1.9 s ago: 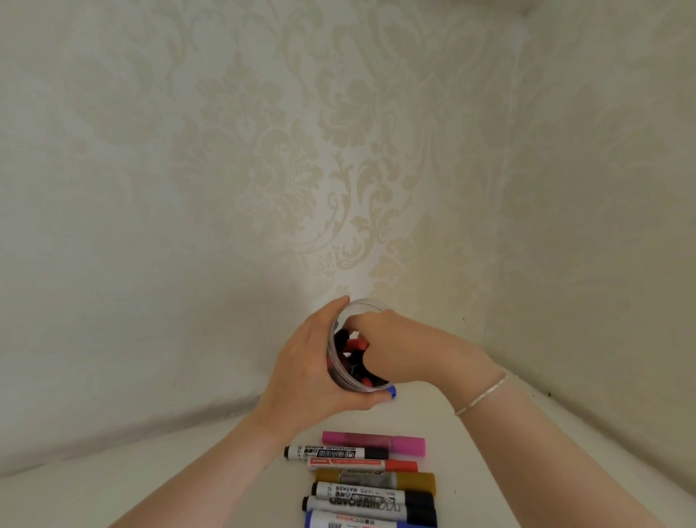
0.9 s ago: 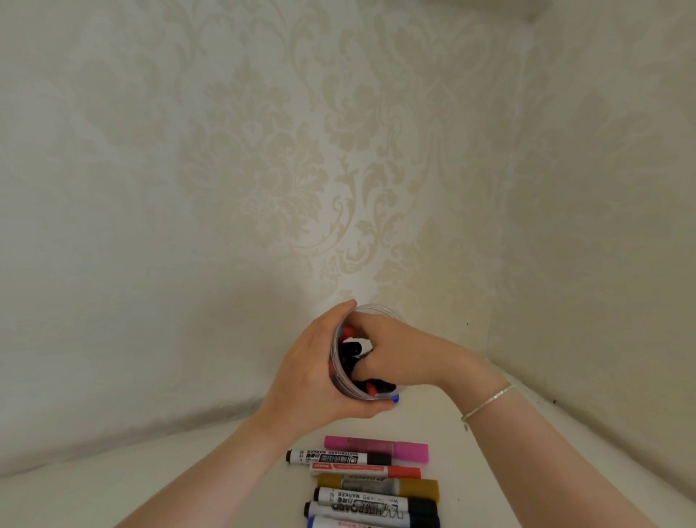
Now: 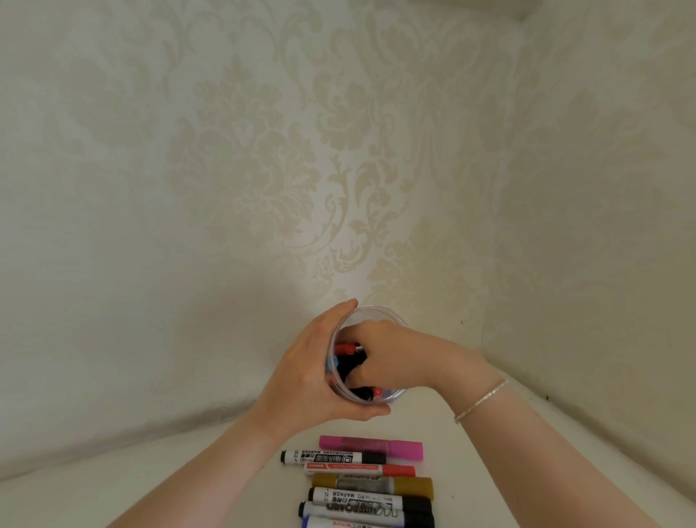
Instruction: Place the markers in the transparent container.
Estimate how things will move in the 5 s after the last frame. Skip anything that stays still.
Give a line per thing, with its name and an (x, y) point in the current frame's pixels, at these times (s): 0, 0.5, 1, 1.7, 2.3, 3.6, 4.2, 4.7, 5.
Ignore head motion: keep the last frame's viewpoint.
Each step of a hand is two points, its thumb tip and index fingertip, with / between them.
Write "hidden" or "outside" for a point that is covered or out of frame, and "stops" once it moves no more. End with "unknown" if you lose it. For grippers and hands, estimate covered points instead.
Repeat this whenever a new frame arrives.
transparent plastic marker container: (365, 355) (367, 362) (365, 359) (360, 358) (363, 363) (376, 361) (363, 361) (371, 374) (375, 377)
left hand: (389, 419)/(362, 302) (388, 426)/(364, 305) (386, 419)/(359, 302) (380, 421)/(357, 303) (379, 422)/(355, 306) (391, 418)/(368, 309) (381, 423)/(358, 308) (384, 436)/(369, 317) (387, 440)/(376, 318)
right hand: (347, 377)/(327, 358) (355, 390)/(334, 362) (362, 382)/(337, 362) (366, 391)/(331, 346) (334, 344)/(331, 352) (347, 352)/(347, 370) (363, 397)/(346, 367) (357, 388)/(351, 390) (353, 410)/(347, 401)

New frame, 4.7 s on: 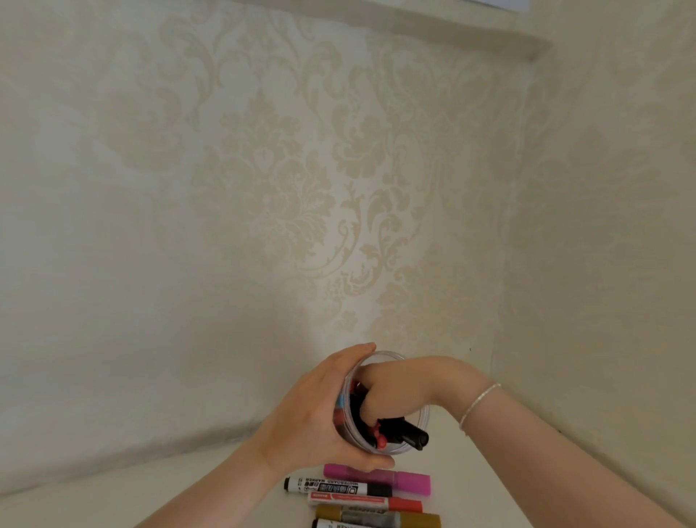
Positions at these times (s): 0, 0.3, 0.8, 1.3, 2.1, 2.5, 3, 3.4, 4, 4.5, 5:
transparent plastic marker container: (381, 403) (385, 405) (386, 404) (384, 401) (377, 404) (373, 400) (367, 393) (357, 386) (368, 387) (368, 390) (352, 392)
left hand: (392, 468)/(380, 344) (396, 473)/(386, 345) (395, 472)/(390, 348) (394, 471)/(386, 345) (389, 471)/(382, 345) (385, 467)/(377, 342) (384, 458)/(371, 338) (377, 449)/(362, 335) (381, 453)/(366, 331) (381, 456)/(368, 333) (365, 459)/(347, 334)
right hand: (365, 416)/(359, 417) (361, 438)/(355, 429) (377, 421)/(356, 401) (377, 421)/(362, 397) (377, 411)/(368, 402) (374, 408)/(344, 385) (370, 382)/(348, 364) (337, 392)/(328, 366) (350, 400)/(343, 390) (353, 380)/(348, 383) (422, 366)/(392, 362)

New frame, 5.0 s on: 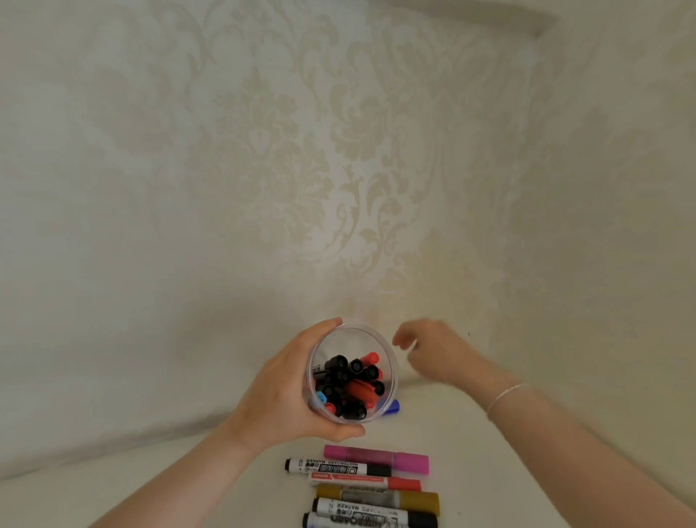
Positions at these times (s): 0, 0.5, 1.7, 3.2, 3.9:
transparent plastic marker container: (351, 375) (346, 368) (363, 354) (362, 360) (364, 363)
bunch of blue, black and red markers: (388, 409) (369, 419) (406, 315) (362, 336) (338, 370)
left hand: (364, 440)/(346, 318) (360, 430)/(340, 311) (387, 415)/(354, 309) (387, 420)/(358, 311) (392, 423)/(364, 311)
right hand: (421, 350)/(391, 346) (374, 424)/(365, 402) (436, 332)/(430, 332) (350, 338)/(361, 316) (341, 328)/(344, 323)

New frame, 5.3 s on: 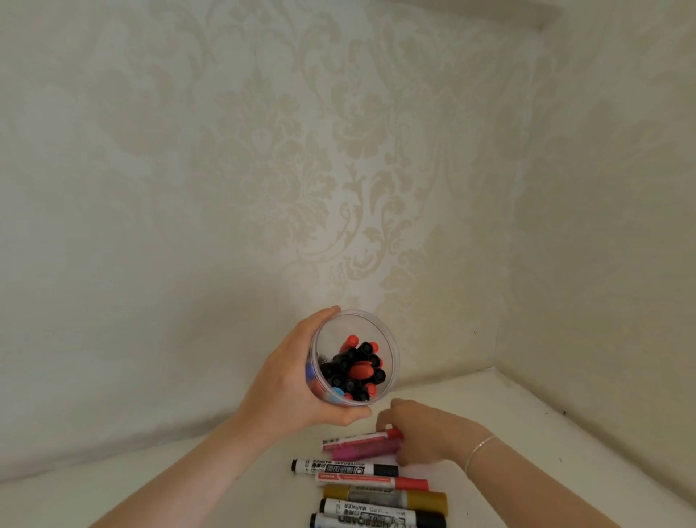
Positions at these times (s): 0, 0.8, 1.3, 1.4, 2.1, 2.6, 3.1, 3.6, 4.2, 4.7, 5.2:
transparent plastic marker container: (352, 358) (365, 348) (367, 359) (365, 357) (361, 354) (357, 352) (364, 348) (364, 352) (366, 355) (369, 361) (370, 361)
pink marker and red marker pair: (367, 444) (386, 320) (366, 340) (362, 343) (350, 338) (342, 340) (360, 326) (361, 328) (363, 333) stops
left hand: (370, 420)/(345, 313) (388, 408)/(354, 301) (393, 419)/(361, 306) (393, 418)/(358, 308) (389, 416)/(365, 304) (384, 415)/(362, 303) (390, 407)/(367, 303) (394, 412)/(368, 303) (395, 414)/(371, 306) (390, 420)/(373, 313) (396, 418)/(373, 313)
right hand: (396, 454)/(378, 427) (421, 306)/(406, 290) (365, 340)/(376, 327) (362, 346)/(373, 325) (368, 333)/(347, 335) (356, 339)/(333, 337) (348, 348)/(341, 350) (349, 350)/(330, 351) (361, 348)/(352, 335) (338, 337)/(359, 321) (346, 333)/(360, 317)

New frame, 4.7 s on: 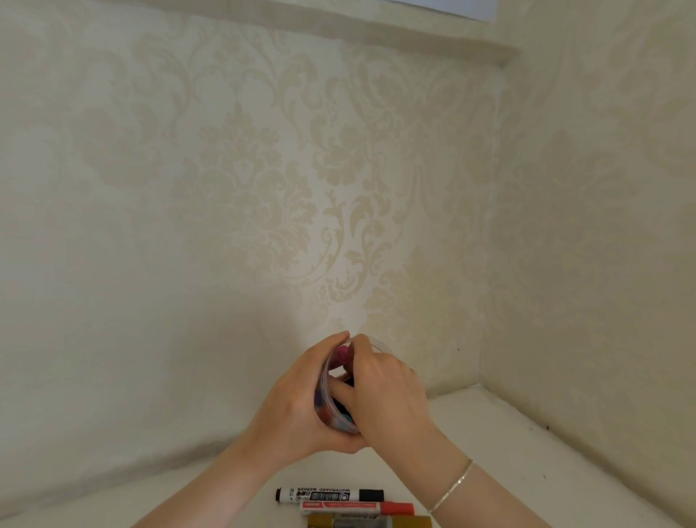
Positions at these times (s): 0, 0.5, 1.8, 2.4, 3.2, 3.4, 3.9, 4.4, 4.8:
transparent plastic marker container: (349, 384) (350, 384) (352, 393) (335, 387) (338, 401) (338, 397) (340, 392) (338, 395) (341, 389)
pink marker and red marker pair: (340, 356) (345, 355) (342, 368) (326, 366) (321, 382) (318, 384) (323, 374) (319, 387) (315, 381)
left hand: (370, 443)/(353, 336) (376, 441)/(353, 335) (373, 453)/(355, 346) (366, 448)/(339, 334) (361, 466)/(339, 347) (363, 463)/(343, 342) (362, 457)/(344, 337) (361, 462)/(340, 341) (364, 452)/(340, 331)
right hand: (318, 360)/(340, 343) (327, 357)/(341, 340) (332, 370)/(336, 369) (339, 367)/(319, 359) (311, 394)/(305, 386) (338, 378)/(307, 372) (341, 377)/(313, 365) (339, 372)/(310, 375) (353, 357)/(335, 331)

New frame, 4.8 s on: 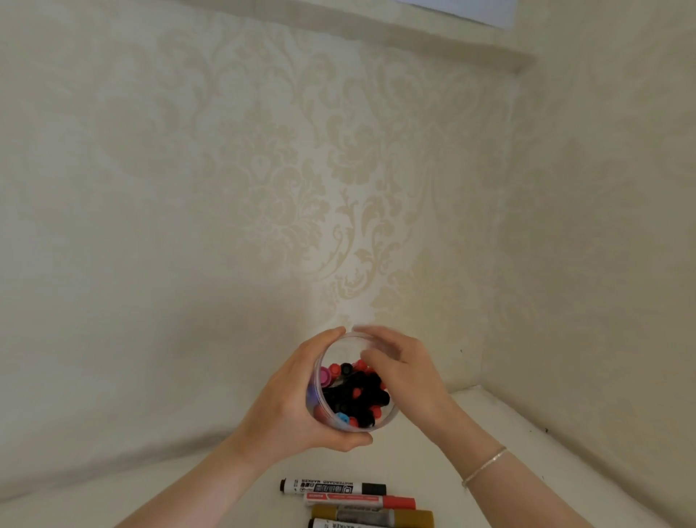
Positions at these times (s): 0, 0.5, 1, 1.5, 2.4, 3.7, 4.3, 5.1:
transparent plastic marker container: (352, 383) (345, 398) (349, 390) (333, 390) (332, 389) (349, 376) stops
pink marker and red marker pair: (327, 375) (316, 392) (319, 388) (304, 388) (304, 389) (327, 373) (312, 372) (317, 373)
black marker and red marker pair: (347, 494) (347, 494) (340, 494) (358, 467) (404, 398) (348, 352) (320, 354) (322, 356)
mustard yellow marker: (372, 516) (372, 516) (372, 516) (378, 480) (415, 493) (415, 493) (415, 493) (407, 319)
left hand: (373, 445)/(354, 327) (356, 467)/(339, 353) (363, 460)/(340, 343) (344, 455)/(322, 345) (344, 453)/(319, 346) (376, 432)/(335, 330) (364, 431)/(326, 331) (367, 433)/(329, 334)
right hand: (363, 353)/(346, 327) (400, 346)/(376, 332) (358, 509)/(337, 470) (382, 489)/(369, 456) (411, 396)/(407, 390) (341, 346)/(346, 335) (402, 448)/(413, 422) (424, 303)/(427, 301)

